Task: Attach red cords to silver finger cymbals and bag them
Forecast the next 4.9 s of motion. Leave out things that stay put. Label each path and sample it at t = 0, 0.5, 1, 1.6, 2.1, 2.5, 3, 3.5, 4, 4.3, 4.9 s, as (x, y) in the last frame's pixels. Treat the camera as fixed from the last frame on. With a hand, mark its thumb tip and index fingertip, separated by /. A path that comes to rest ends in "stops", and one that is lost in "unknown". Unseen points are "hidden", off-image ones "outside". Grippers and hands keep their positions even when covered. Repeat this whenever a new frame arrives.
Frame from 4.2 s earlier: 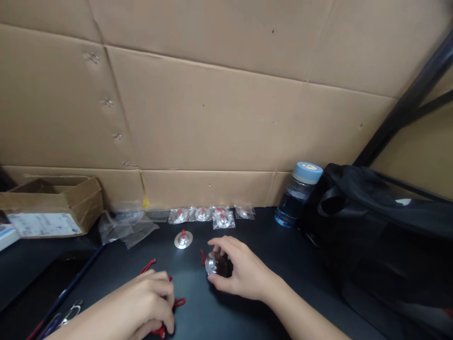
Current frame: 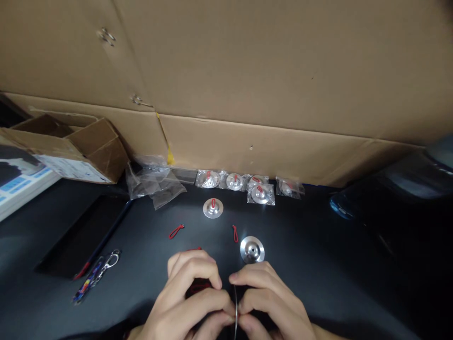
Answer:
silver finger cymbal: (236, 310) (236, 297) (227, 262) (242, 288) (241, 304) stops
silver finger cymbal: (252, 249) (252, 249) (252, 249) (252, 249) (252, 249) (250, 251) (250, 249) (250, 245) (249, 244) (244, 255) (231, 262)
red cord loop: (236, 317) (232, 299) (231, 264) (247, 286) (246, 303) stops
red cord loop: hidden hidden hidden hidden hidden (206, 269) (216, 260) (220, 257) (225, 254) (233, 264) (223, 258)
left hand: (222, 298)/(227, 312) (221, 287)/(232, 295) (224, 282)/(237, 252) (220, 264)/(225, 253) (207, 275)/(203, 277) (204, 273)/(204, 273) (216, 259)/(212, 259) (213, 255)/(217, 264) (222, 257)/(232, 255) (236, 272)/(231, 276) (232, 263)/(232, 265)
right hand: (244, 324)/(240, 314) (248, 295)/(238, 297) (239, 268)/(235, 269) (255, 290)/(257, 296) (252, 307)/(253, 306) (254, 273)/(245, 254) (253, 267)/(246, 257) (251, 259)/(245, 247) (251, 264)/(249, 249) (247, 285)/(248, 272) (230, 301)/(236, 275)

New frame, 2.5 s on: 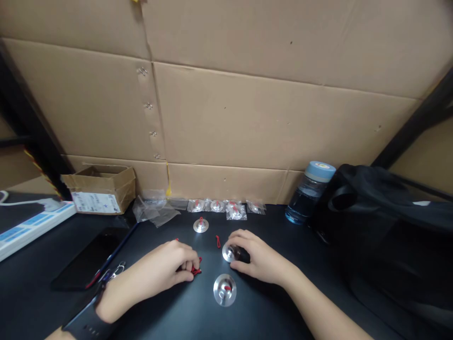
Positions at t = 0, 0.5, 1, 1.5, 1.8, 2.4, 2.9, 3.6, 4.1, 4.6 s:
silver finger cymbal: (229, 252) (230, 252) (229, 247) (228, 243) (223, 246) (215, 253) (215, 251) (218, 254) (215, 265) (214, 260)
red cord loop: (196, 271) (204, 263) (207, 257) (210, 252) (216, 255) (209, 251) (211, 250) (211, 255) (217, 260) hidden
left hand: (194, 274)/(194, 274) (204, 260)/(201, 263) (202, 249)/(205, 257) (208, 252)/(215, 250) (218, 258)/(215, 263) (215, 251)/(216, 255) (212, 249)/(214, 251) (218, 257)/(219, 245) (211, 265)/(219, 260) (205, 261)/(213, 251)
right hand: (233, 265)/(225, 251) (232, 263)/(226, 254) (230, 254)/(224, 243) (229, 253)/(226, 239) (225, 261)/(224, 245) (214, 272)/(217, 251) (220, 253)/(216, 253) (223, 261)/(218, 262) (225, 259)/(221, 260) (230, 261)/(224, 257)

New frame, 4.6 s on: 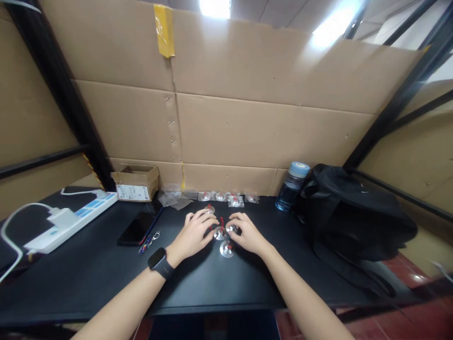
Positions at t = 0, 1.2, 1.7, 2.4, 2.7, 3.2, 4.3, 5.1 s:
silver finger cymbal: (226, 249) (226, 249) (226, 249) (228, 252) (226, 248) (225, 217) (233, 208) (242, 210)
silver finger cymbal: (219, 233) (220, 233) (220, 233) (217, 236) (217, 236) (220, 221) (231, 209) (240, 211)
red cord loop: (229, 247) (229, 247) (229, 247) (229, 246) (230, 245) (227, 217) hidden (247, 211)
red cord loop: hidden (221, 229) (221, 229) (219, 225) (218, 223) (216, 220) (227, 209) hidden
small clear plastic bag: (180, 202) (180, 202) (180, 202) (180, 202) (180, 202) (180, 202) (179, 198) (230, 222)
left hand: (214, 231)/(219, 226) (161, 281)/(169, 256) (168, 276)/(174, 253) (219, 233)/(220, 236) (220, 230)/(218, 237) (217, 215)/(218, 211) (185, 200)/(185, 201) (228, 240)/(235, 228)
right hand: (231, 233)/(226, 231) (272, 281)/(266, 261) (271, 280)/(266, 259) (232, 248)/(228, 251) (233, 244)/(231, 249) (228, 219)/(226, 222) (231, 212)/(231, 201) (241, 216)/(236, 204)

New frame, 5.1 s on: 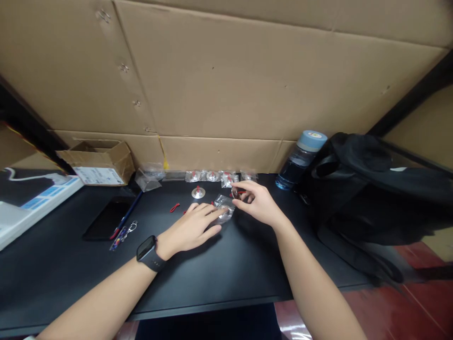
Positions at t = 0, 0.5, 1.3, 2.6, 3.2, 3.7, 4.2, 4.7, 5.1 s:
silver finger cymbal: (236, 194) (237, 212) (223, 230) (222, 224) (221, 215) (210, 209) (212, 215) (212, 202) (243, 177)
silver finger cymbal: (234, 194) (236, 212) (224, 235) (222, 227) (221, 215) (212, 210) (212, 216) (213, 203) (244, 178)
red cord loop: (243, 195) (243, 210) hidden hidden hidden hidden hidden hidden hidden
small clear plastic bag: (222, 207) (218, 220) (212, 214) (218, 227) (219, 215) (210, 209) (212, 215) (212, 203) (242, 178)
left hand: (220, 228)/(228, 213) (220, 237)/(228, 226) (212, 263)/(227, 246) (206, 246)/(223, 229) (212, 220)/(214, 219) (203, 216)/(206, 205) (203, 217)/(206, 213) (204, 206)/(206, 207) (197, 203)/(200, 200)
right hand: (235, 201)/(230, 187) (241, 221)/(231, 208) (228, 241)/(224, 234) (217, 221)/(213, 213) (225, 215)/(225, 216) (222, 216)/(215, 204) (216, 219)/(214, 217) (217, 210)/(216, 209) (245, 183)/(244, 185)

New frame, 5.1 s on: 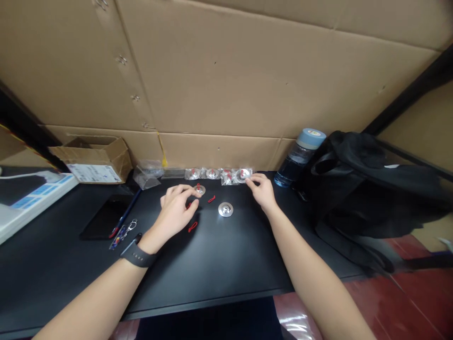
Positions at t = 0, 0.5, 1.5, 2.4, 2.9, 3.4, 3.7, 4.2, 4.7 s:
silver finger cymbal: (226, 209) (226, 209) (211, 208) (211, 206) (210, 209) (213, 212) (214, 218) (214, 227) (217, 226)
red cord loop: (193, 227) (198, 227) (206, 208) (209, 206) (206, 206) (215, 210) (217, 215) (217, 224) (219, 224)
left hand: (198, 200)/(200, 198) (195, 227)/(195, 228) (209, 210)/(210, 208) (210, 207)/(211, 207) (206, 207)/(209, 206) (208, 206)/(213, 200) (210, 220)/(217, 212) (202, 212)/(211, 202) (206, 211)/(211, 210)
right hand: (244, 181)/(244, 182) (235, 199)/(235, 190) (212, 220)/(211, 199) (210, 218)/(213, 205) (215, 209)/(215, 210) (217, 212)/(218, 214) (218, 214)/(218, 215) (217, 224)/(220, 226) (229, 214)/(225, 207)

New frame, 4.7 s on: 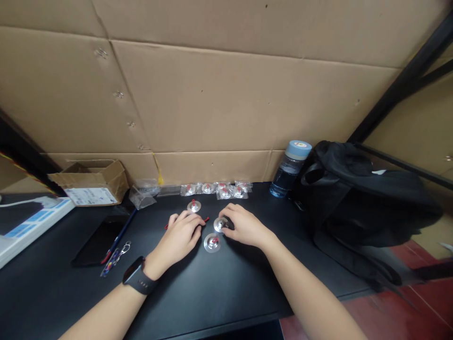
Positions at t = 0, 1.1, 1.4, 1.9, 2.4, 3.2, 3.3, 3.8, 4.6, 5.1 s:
silver finger cymbal: (212, 243) (210, 242) (215, 209) (212, 215) (209, 218) (211, 218) (211, 219) (211, 220) (213, 218) (219, 210)
silver finger cymbal with red cord: (194, 206) (196, 207) (200, 204) (209, 215) (207, 218) (208, 219) (208, 219) (208, 221) (209, 218) (216, 210)
red cord loop: (214, 241) (213, 239) (220, 210) (219, 214) (218, 219) (219, 221) (219, 222) (219, 223) (219, 220) (225, 212)
small clear plastic bag: (143, 196) (143, 196) (143, 196) (143, 196) (143, 196) (143, 196) (143, 196) (133, 201) (158, 212) (177, 230)
left hand: (200, 227)/(206, 226) (198, 215)/(201, 204) (197, 211)/(202, 200) (207, 235)/(213, 209) (200, 217)/(208, 209) (171, 206)/(161, 198) (171, 206)/(161, 199) (155, 209)/(150, 197) (176, 203)/(182, 196) (188, 218)/(198, 215)
right hand: (224, 230)/(220, 222) (214, 238)/(212, 241) (221, 210)/(218, 212) (219, 215)/(210, 206) (211, 226)/(206, 208) (210, 228)/(207, 210) (211, 229)/(207, 210) (211, 229)/(206, 212) (213, 226)/(209, 208) (218, 220)/(217, 202)

